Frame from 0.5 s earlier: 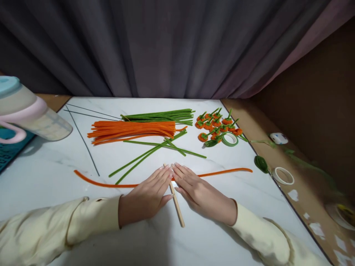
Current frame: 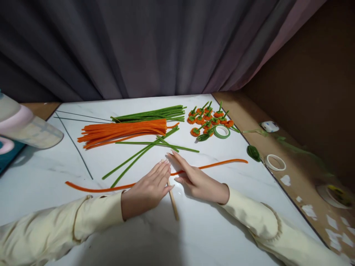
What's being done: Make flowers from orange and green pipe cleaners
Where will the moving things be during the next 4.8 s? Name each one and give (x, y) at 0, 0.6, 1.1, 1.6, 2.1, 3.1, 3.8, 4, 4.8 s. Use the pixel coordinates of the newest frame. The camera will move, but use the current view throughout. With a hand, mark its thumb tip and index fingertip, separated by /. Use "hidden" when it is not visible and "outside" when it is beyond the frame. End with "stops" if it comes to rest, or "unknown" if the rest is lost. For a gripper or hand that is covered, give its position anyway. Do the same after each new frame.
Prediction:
long orange pipe cleaner: (172, 174) (174, 175) (172, 175) (163, 176) (159, 176) (158, 176) (159, 177) (161, 176) (162, 179)
wooden stick: (172, 197) (173, 195) (171, 190) (171, 193) (164, 190) (168, 194) (171, 193) (172, 191) (173, 189)
left hand: (173, 185)/(173, 169) (177, 187)/(174, 153) (176, 202)/(163, 148) (157, 180)/(163, 173) (155, 174)/(156, 179) (155, 174)/(156, 178) (154, 173)/(161, 170) (153, 172)/(160, 170) (159, 177)/(154, 181)
right hand: (177, 178)/(171, 151) (176, 181)/(175, 147) (169, 194)/(170, 153) (168, 193)/(161, 164) (160, 200)/(156, 158) (165, 189)/(154, 171) (165, 184)/(156, 167) (169, 182)/(158, 166) (171, 182)/(163, 168)

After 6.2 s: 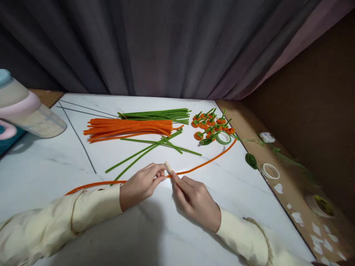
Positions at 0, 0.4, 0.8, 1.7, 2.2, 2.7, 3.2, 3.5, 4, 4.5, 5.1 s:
long orange pipe cleaner: (168, 177) (170, 177) (170, 176) (166, 178) (165, 178) (165, 177) (167, 176) (166, 176) (170, 174) (176, 168) (176, 179)
wooden stick: (179, 183) (175, 184) (174, 185) (178, 194) (179, 194) (179, 193) (179, 192) (179, 191) (184, 175) (206, 164) (202, 177)
left hand: (165, 176)/(167, 173) (163, 179)/(173, 178) (163, 180)/(173, 180) (164, 180)/(160, 180) (163, 179)/(158, 182) (163, 177)/(156, 183) (156, 177)/(156, 183) (167, 182)/(157, 179) (166, 173)/(163, 180) (174, 171)/(176, 181) (169, 183)/(178, 175)
right hand: (177, 186)/(168, 173) (174, 191)/(167, 177) (172, 191)/(165, 175) (171, 185)/(161, 170) (173, 184)/(163, 171) (173, 185)/(164, 170) (175, 184)/(168, 168) (176, 184)/(169, 167) (188, 173)/(178, 158) (204, 168)/(198, 158) (195, 177)/(185, 174)

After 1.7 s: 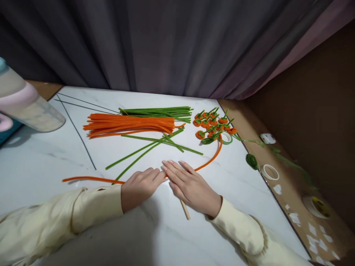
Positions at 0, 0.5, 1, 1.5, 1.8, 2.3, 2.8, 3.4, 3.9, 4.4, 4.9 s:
long orange pipe cleaner: (167, 177) (166, 177) (166, 175) (168, 174) (167, 174) (172, 173) (179, 167) (177, 177) (178, 173) (179, 171) (173, 171)
wooden stick: (179, 192) (179, 193) (180, 192) (180, 190) (180, 189) (186, 174) (209, 164) (203, 176) (203, 178) (205, 173) (183, 181)
left hand: (166, 178)/(161, 179) (164, 177)/(159, 180) (164, 176)/(157, 181) (157, 175)/(157, 181) (168, 180)/(158, 177) (168, 172)/(164, 178) (176, 169)/(177, 180) (170, 181)/(179, 173) (170, 174)/(173, 177) (169, 175)/(178, 174) (171, 172)/(172, 178)
right hand: (172, 183)/(162, 168) (174, 182)/(164, 169) (174, 184)/(165, 168) (176, 182)/(169, 166) (177, 182)/(170, 165) (189, 172)/(180, 156) (206, 168)/(201, 157) (196, 176)/(186, 172) (199, 178)/(189, 178) (197, 172)/(188, 168) (182, 177)/(175, 165)

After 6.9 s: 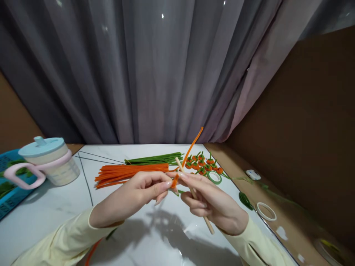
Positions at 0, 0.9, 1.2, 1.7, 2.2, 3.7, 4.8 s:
long orange pipe cleaner: (175, 180) (181, 181) (177, 172) (178, 176) (178, 177) (175, 180) (178, 184)
wooden stick: (194, 194) (205, 178) (199, 186) (184, 185) (184, 187) (186, 188) (189, 189)
left hand: (173, 181)/(163, 198) (177, 185)/(185, 194) (175, 179)/(179, 187) (172, 184)/(174, 194) (172, 187)/(176, 192) (172, 188)/(174, 187) (172, 192)/(179, 196)
right hand: (179, 174)/(174, 183) (189, 168)/(188, 184) (190, 167)/(188, 190) (175, 177)/(176, 196) (176, 177)/(179, 197) (178, 174)/(181, 191) (181, 178)/(184, 190)

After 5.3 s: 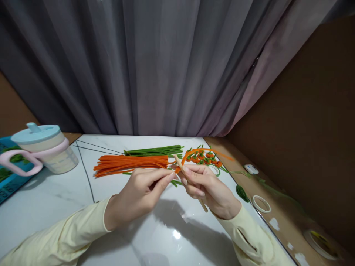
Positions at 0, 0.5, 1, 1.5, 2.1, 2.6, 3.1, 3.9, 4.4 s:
long orange pipe cleaner: (177, 171) (177, 171) (178, 173) (177, 173) (177, 174) (174, 228) (172, 227) (157, 240) (140, 242)
wooden stick: (191, 183) (187, 183) (188, 184) (191, 186) (195, 189) (238, 187) (233, 180) (120, 244) (51, 186)
left hand: (173, 175)/(176, 182) (173, 177)/(174, 185) (175, 178)/(176, 186) (173, 178)/(175, 186) (170, 178)/(169, 190) (163, 234)/(171, 230) (163, 231)/(173, 224) (101, 262)/(104, 261) (36, 205)/(59, 200)
right hand: (183, 167)/(185, 182) (178, 173)/(177, 184) (180, 175)/(179, 183) (181, 170)/(184, 183) (185, 174)/(182, 183) (237, 190)/(227, 186) (232, 182)/(226, 174) (112, 248)/(116, 244) (73, 240)/(75, 232)

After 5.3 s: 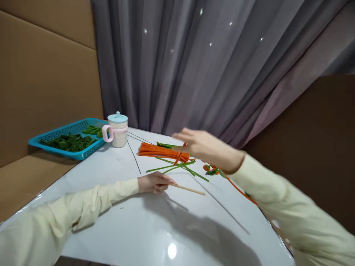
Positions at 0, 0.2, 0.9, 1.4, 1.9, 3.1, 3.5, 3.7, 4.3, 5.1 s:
long orange pipe cleaner: (186, 159) (188, 152) (187, 150) stops
wooden stick: (182, 188) (183, 186) (181, 191) (184, 188) (190, 186) (189, 189) (190, 189) stops
left hand: (173, 182)/(176, 186) (176, 183)/(179, 187) (178, 184)/(177, 187) (179, 182)/(180, 186) (178, 183)/(178, 186) (176, 181)/(174, 185) (176, 181)/(173, 182) (175, 181)/(170, 181) (174, 186)/(179, 184) (175, 186)/(181, 184)

